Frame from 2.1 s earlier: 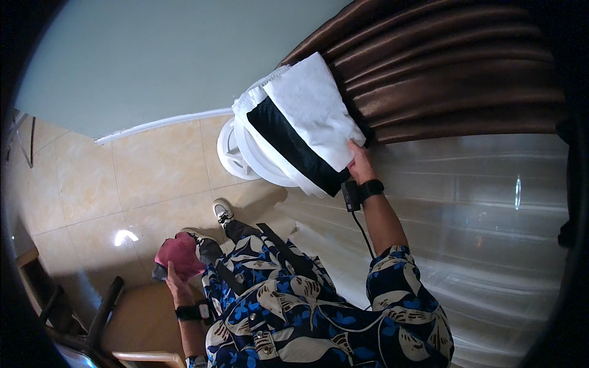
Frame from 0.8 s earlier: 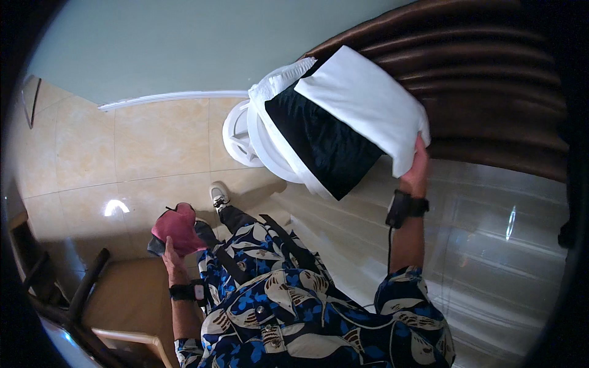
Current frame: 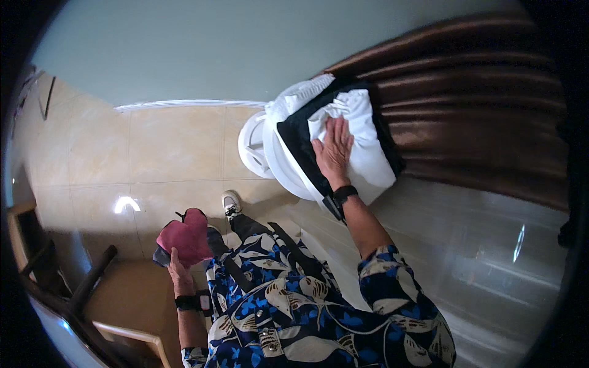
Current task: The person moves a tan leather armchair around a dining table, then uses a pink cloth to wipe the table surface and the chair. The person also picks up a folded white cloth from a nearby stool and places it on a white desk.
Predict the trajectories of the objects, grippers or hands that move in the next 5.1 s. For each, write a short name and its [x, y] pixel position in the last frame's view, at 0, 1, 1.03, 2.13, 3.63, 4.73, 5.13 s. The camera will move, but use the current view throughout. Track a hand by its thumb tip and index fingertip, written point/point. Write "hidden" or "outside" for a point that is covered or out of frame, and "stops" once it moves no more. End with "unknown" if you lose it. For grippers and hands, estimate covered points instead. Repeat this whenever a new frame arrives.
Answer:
folded white cloth: [361, 147] [345, 142] [341, 144] [322, 161] stops
pink and grey cleaning cloth: [184, 239] [155, 241] [157, 242] [142, 221] [108, 243] [93, 287] [83, 281]
left hand: [173, 249]/[173, 243] [151, 249]/[154, 245] [150, 249]/[153, 245] [133, 237]/[142, 229] [101, 243]/[106, 235] [87, 288]/[98, 282] [86, 282]/[91, 276]
right hand: [315, 139]/[332, 117] [321, 138]/[344, 128] [318, 139]/[341, 128] [164, 196]/[163, 176] [91, 215]/[90, 213] [97, 290]/[91, 294] [95, 296]/[88, 298]

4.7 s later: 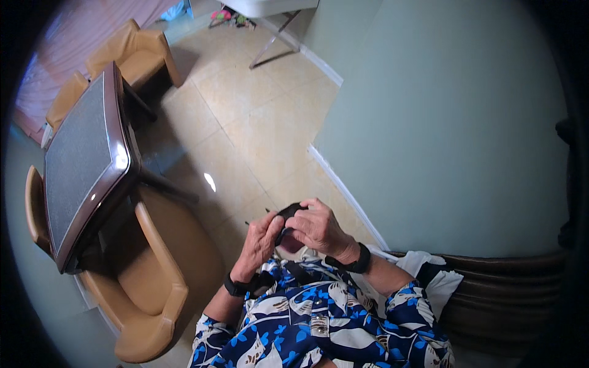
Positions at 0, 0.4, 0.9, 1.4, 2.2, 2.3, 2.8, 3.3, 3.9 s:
pink and grey cleaning cloth: [288, 225] [287, 212] [296, 208] [285, 205] [297, 194] [295, 195] [275, 223] [274, 210] [258, 218]
left hand: [281, 218]/[282, 225] [282, 214]/[282, 215] [287, 206]/[291, 215] [291, 217]/[290, 211] [279, 211]/[278, 206] [281, 213]/[281, 207] [248, 220]/[250, 214] [284, 221]/[276, 210] [249, 207]/[248, 201]
right hand: [291, 231]/[292, 227] [291, 232]/[293, 227] [293, 219]/[297, 214] [291, 214]/[292, 207] [312, 202]/[316, 189] [308, 207]/[305, 191] [288, 213]/[288, 207] [278, 217]/[275, 208] [280, 231]/[279, 224]

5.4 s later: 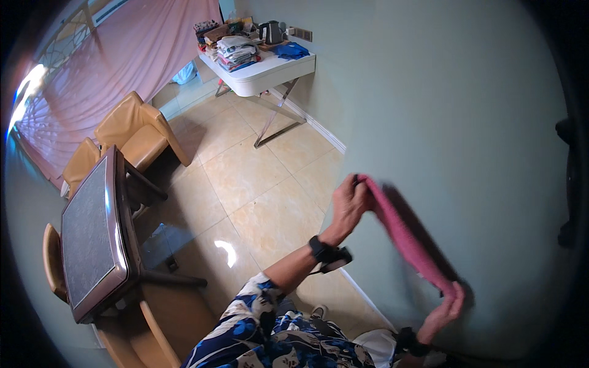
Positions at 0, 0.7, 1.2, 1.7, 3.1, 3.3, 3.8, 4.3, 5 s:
pink and grey cleaning cloth: [405, 239] [395, 227] [405, 156] [378, 206] [404, 218] [451, 180] [393, 241] [316, 250] [248, 213]
left hand: [363, 183]/[366, 181] [369, 182]/[371, 170] [362, 79]/[363, 77] [349, 161]/[350, 158] [396, 162]/[392, 152] [431, 97]/[426, 81] [371, 221]/[371, 215] [281, 250]/[278, 249] [246, 231]/[245, 232]
right hand: [451, 293]/[456, 283] [439, 256]/[442, 239] [472, 225]/[481, 203] [418, 218]/[420, 202] [454, 252]/[462, 244] [516, 244]/[525, 240] [429, 259]/[434, 253] [353, 253]/[349, 250] [262, 218]/[258, 213]

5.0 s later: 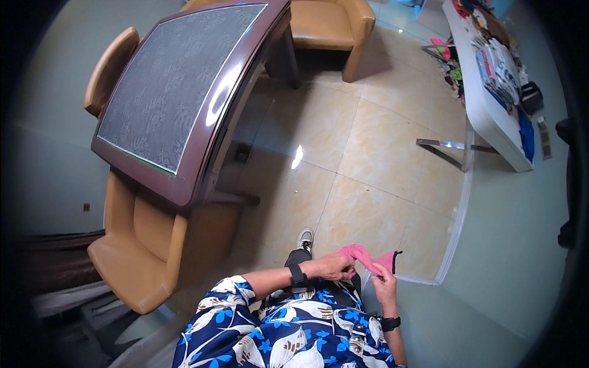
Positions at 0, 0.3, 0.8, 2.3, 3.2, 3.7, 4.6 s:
pink and grey cleaning cloth: [368, 259] [383, 220] [390, 208] [492, 133] hidden hidden hidden
white desk drawer: hidden hidden hidden [455, 48] [455, 48] [452, 43] [434, 40]
left hand: [350, 278]/[347, 274] [383, 242]/[379, 239] [326, 189]/[329, 193] [384, 86]/[382, 90] [451, 54]/[448, 61] [448, 53]/[451, 61] [419, 44]/[419, 47]
right hand: [371, 277]/[373, 265] [379, 250]/[379, 233] [396, 214]/[394, 211] [501, 128]/[504, 135] [501, 150]/[505, 156] [513, 151]/[510, 155] [459, 92]/[456, 92]

